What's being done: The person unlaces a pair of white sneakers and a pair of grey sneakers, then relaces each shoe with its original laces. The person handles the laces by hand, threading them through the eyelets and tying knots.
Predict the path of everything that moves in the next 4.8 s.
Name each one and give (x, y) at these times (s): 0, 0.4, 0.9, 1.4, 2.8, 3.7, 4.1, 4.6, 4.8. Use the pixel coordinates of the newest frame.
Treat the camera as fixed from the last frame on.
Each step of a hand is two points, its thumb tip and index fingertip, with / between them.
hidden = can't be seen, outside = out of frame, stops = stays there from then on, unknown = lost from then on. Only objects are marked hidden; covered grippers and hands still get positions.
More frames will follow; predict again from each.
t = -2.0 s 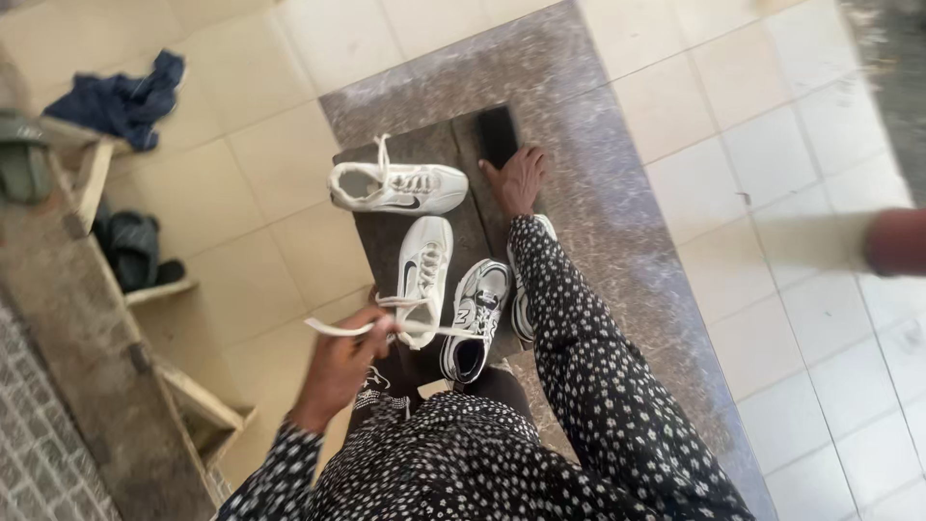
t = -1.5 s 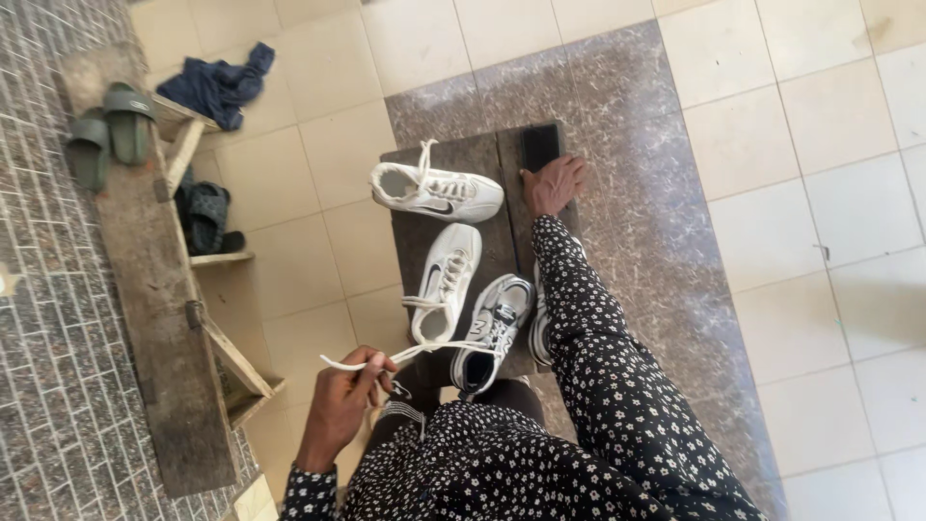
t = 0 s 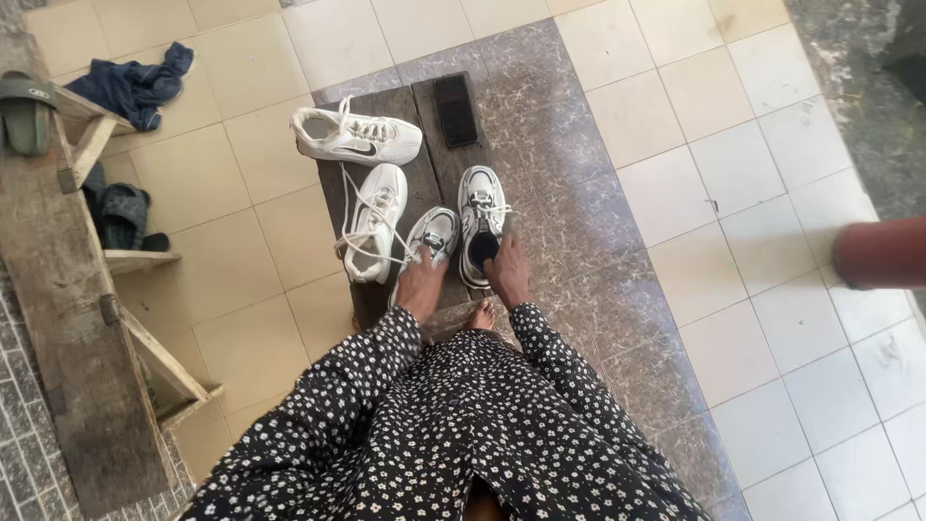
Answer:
grey and white sneaker: (480, 224) (468, 225) (448, 242) (437, 229) (459, 226) (475, 230) (473, 231) (483, 233) (490, 230)
grey and white sneaker: (428, 249) (409, 240) stops
white shoelace: (485, 208) (485, 208) (452, 229) (421, 135) (559, 174) (471, 221) (469, 222) (473, 220) (478, 218)
left hand: (429, 281)/(440, 255) (409, 253)/(413, 229) (448, 224)/(447, 213) (411, 137)/(423, 141) (437, 219)/(433, 215) (463, 217)/(456, 216) (468, 222)/(461, 223) (460, 218)/(454, 220) (432, 207)/(428, 209)
right hand: (489, 257)/(506, 234) (480, 249)/(492, 226) (455, 220)/(464, 215) (549, 144)/(535, 137) (677, 122)/(657, 130) (470, 219)/(472, 215) (472, 219)/(482, 217) (476, 226)/(479, 211) (486, 250)/(506, 240)

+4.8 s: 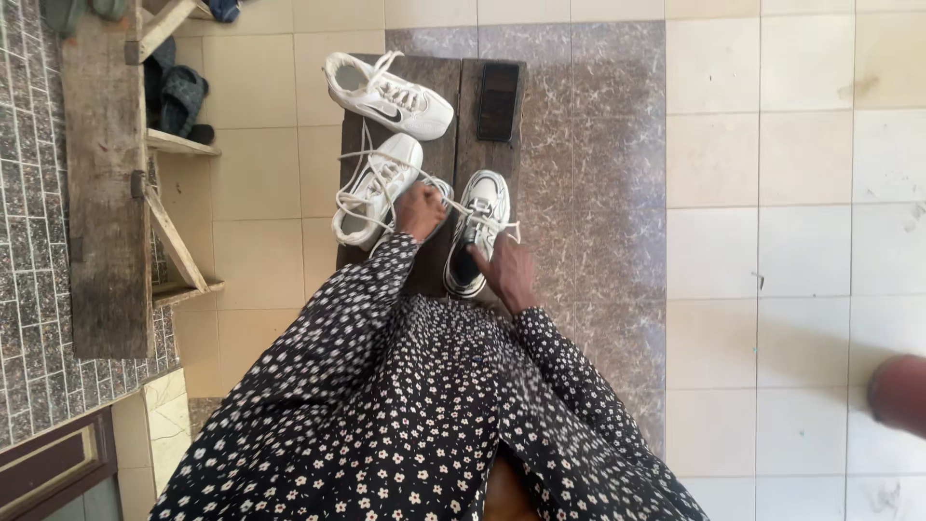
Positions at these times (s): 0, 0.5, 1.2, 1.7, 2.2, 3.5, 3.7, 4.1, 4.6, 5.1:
grey and white sneaker: (476, 232) (472, 222) (412, 223) (412, 223) (412, 223) (451, 208) (452, 209) (451, 210) (454, 207) (445, 213)
white shoelace: (475, 217) (272, 154) (345, 164) (340, 187) (370, 202) (457, 199) (459, 200) (462, 199) (461, 195) (470, 198)
left hand: (440, 192)/(436, 192) (45, 83)/(86, 88) (185, 58)/(199, 62) (197, 111)/(196, 110) (321, 61)/(384, 50) (452, 194)/(446, 192) (454, 198)/(447, 194) (453, 196)/(447, 195) (453, 196)/(449, 194) (434, 198)/(458, 189)
right hand: (476, 251)/(499, 249) (470, 246)/(489, 260) (448, 136)/(455, 120) (449, 83)/(458, 76) (348, 64)/(337, 52) (471, 205)/(472, 201) (472, 206)/(473, 201) (471, 207)/(470, 203) (465, 194)/(466, 195) (517, 184)/(513, 185)

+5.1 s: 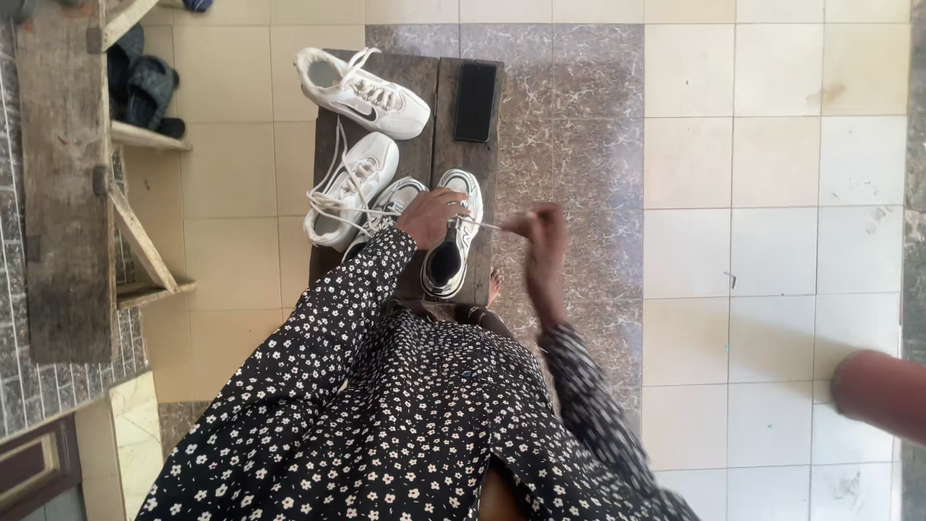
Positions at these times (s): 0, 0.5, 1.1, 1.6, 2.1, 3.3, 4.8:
grey and white sneaker: (451, 233) (445, 224) (457, 230) (462, 224) (464, 223) (490, 236) (456, 223)
white shoelace: (486, 224) (474, 271) (455, 216) (457, 207) (463, 207) (405, 211) (465, 220)
left hand: (441, 218)/(466, 210) (442, 225)/(454, 203) (448, 222)/(446, 216) (449, 209)/(443, 210) (455, 208)/(449, 208) (298, 135)/(306, 131) (461, 215)/(456, 215)
right hand: (534, 213)/(529, 214) (539, 328)/(533, 321) (459, 221)/(462, 217) (457, 216)/(460, 212) (459, 213)/(469, 209) (445, 203)/(446, 201) (470, 226)/(472, 219)

